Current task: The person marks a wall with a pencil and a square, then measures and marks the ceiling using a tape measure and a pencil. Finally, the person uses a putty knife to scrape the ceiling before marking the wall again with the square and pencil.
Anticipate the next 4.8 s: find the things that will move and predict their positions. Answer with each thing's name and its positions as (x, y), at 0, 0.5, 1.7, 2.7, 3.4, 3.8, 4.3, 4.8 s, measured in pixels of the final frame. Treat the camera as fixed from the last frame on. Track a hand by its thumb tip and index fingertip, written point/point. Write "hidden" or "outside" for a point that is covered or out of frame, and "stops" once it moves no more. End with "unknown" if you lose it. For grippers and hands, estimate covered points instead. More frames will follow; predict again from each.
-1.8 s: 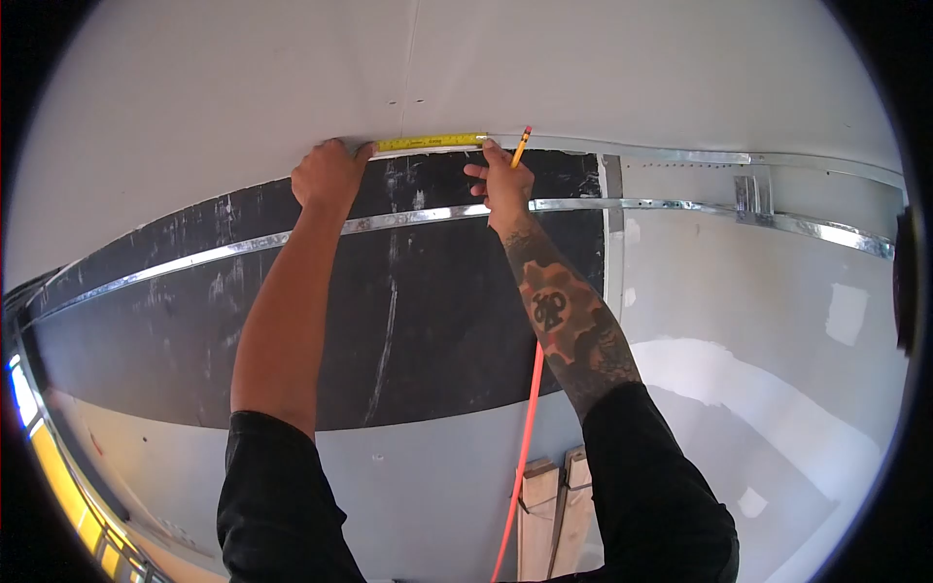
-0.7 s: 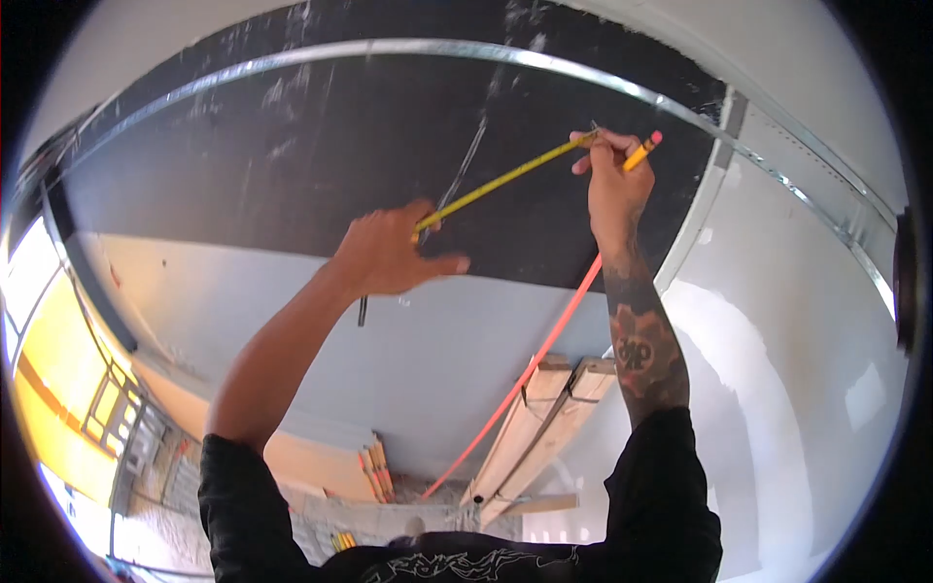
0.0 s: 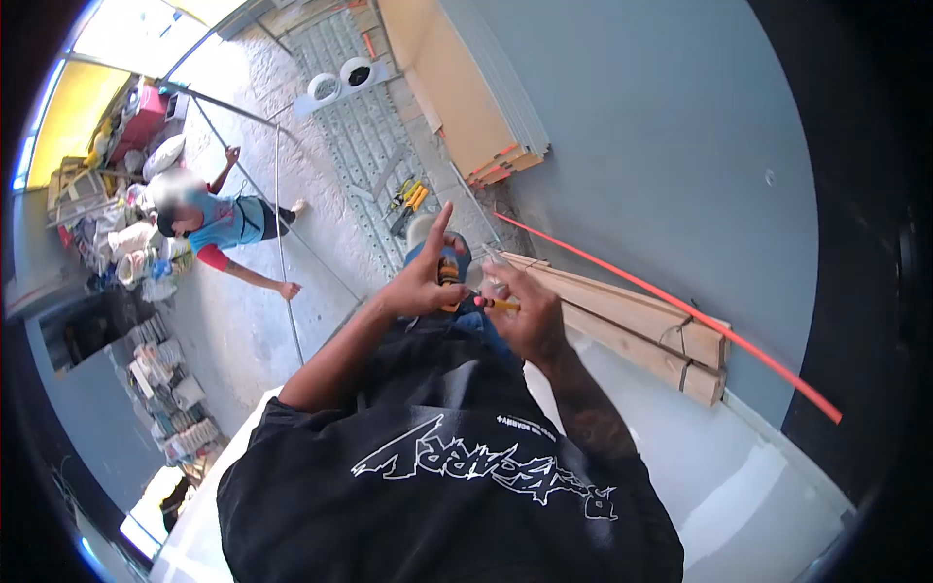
yellow and black tape measure: (450, 274) (432, 214) (431, 213) (789, 457) (762, 532) (668, 514) (690, 501) (687, 491)
yellow pencil with red eraser: (500, 303) (434, 211) (449, 213) (767, 482) hidden hidden hidden hidden
steel try square: (386, 178) (386, 178) hidden (830, 344) hidden hidden hidden hidden
left hand: (471, 298)/(453, 209) (412, 192)/(424, 191) (376, 181)/(375, 175) (862, 302)/(886, 290) unknown
right hand: (480, 300)/(491, 269) (423, 217)/(432, 196) (426, 213)/(432, 202) (766, 455)/(814, 446) (744, 531)/(787, 522) (671, 510)/(688, 507) (692, 497)/(708, 494) (687, 485)/(705, 487)

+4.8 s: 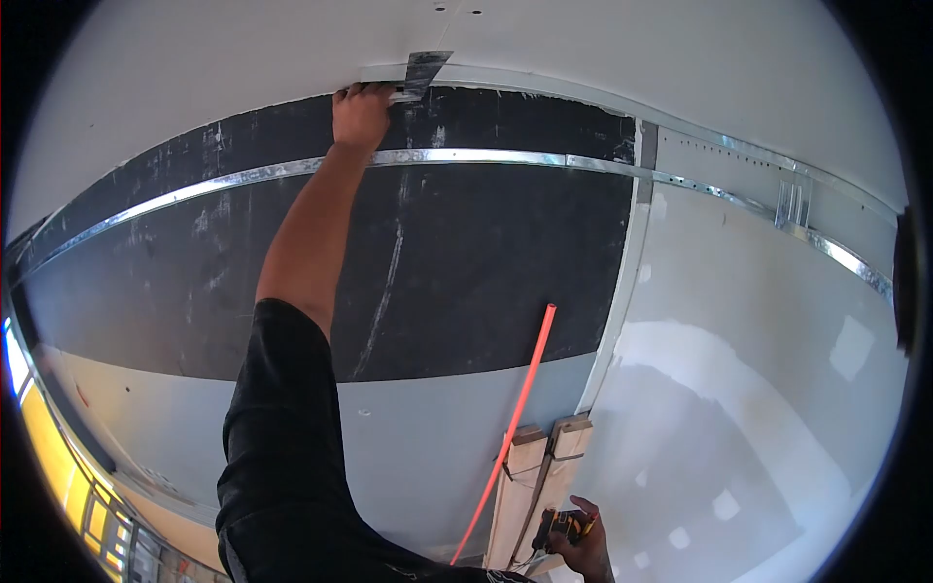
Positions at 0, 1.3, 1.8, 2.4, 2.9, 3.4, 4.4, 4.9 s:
yellow and black tape measure: (566, 526) (578, 548) (564, 550) (486, 531) outside outside outside outside
yellow pencil with red eraser: hidden hidden hidden (520, 527) hidden hidden outside outside
steel try square: (420, 76) (417, 74) (414, 76) (405, 487) outside outside hidden hidden
left hand: (385, 103)/(389, 89) (382, 103)/(392, 88) (382, 108)/(390, 94) (421, 538)/(422, 527) outside outside outside outside
right hand: (549, 535)/(574, 501) (562, 555)/(589, 522) (549, 557)/(574, 522) (480, 545)/(481, 507) outside outside outside outside

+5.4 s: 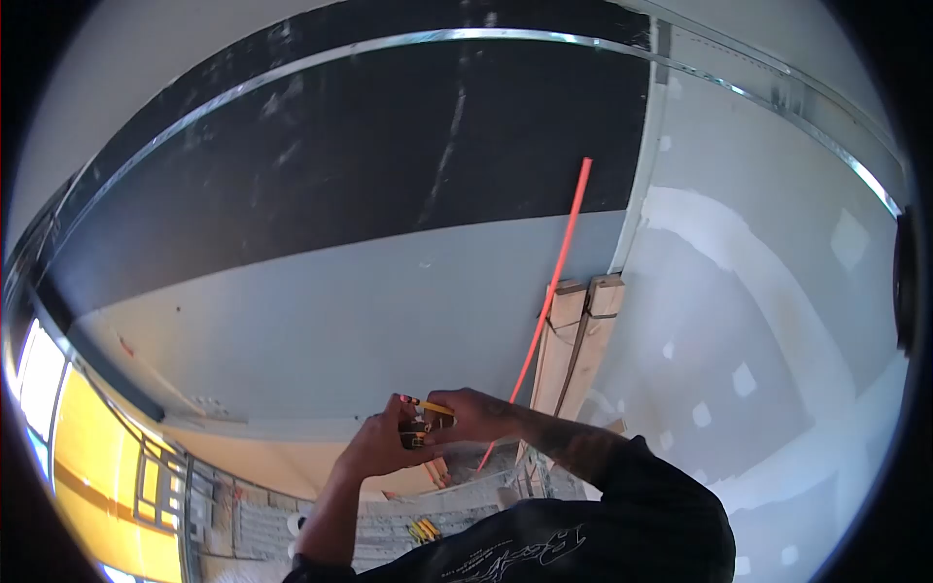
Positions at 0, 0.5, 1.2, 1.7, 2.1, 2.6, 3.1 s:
yellow and black tape measure: (415, 427) (421, 79) outside stops
yellow pencil with red eraser: (432, 407) (609, 69) outside stops
left hand: (436, 451)/(408, 406) (427, 67)/(411, 71) outside outside outside outside outside
right hand: (427, 440)/(434, 418) (576, 61)/(571, 55) outside stops

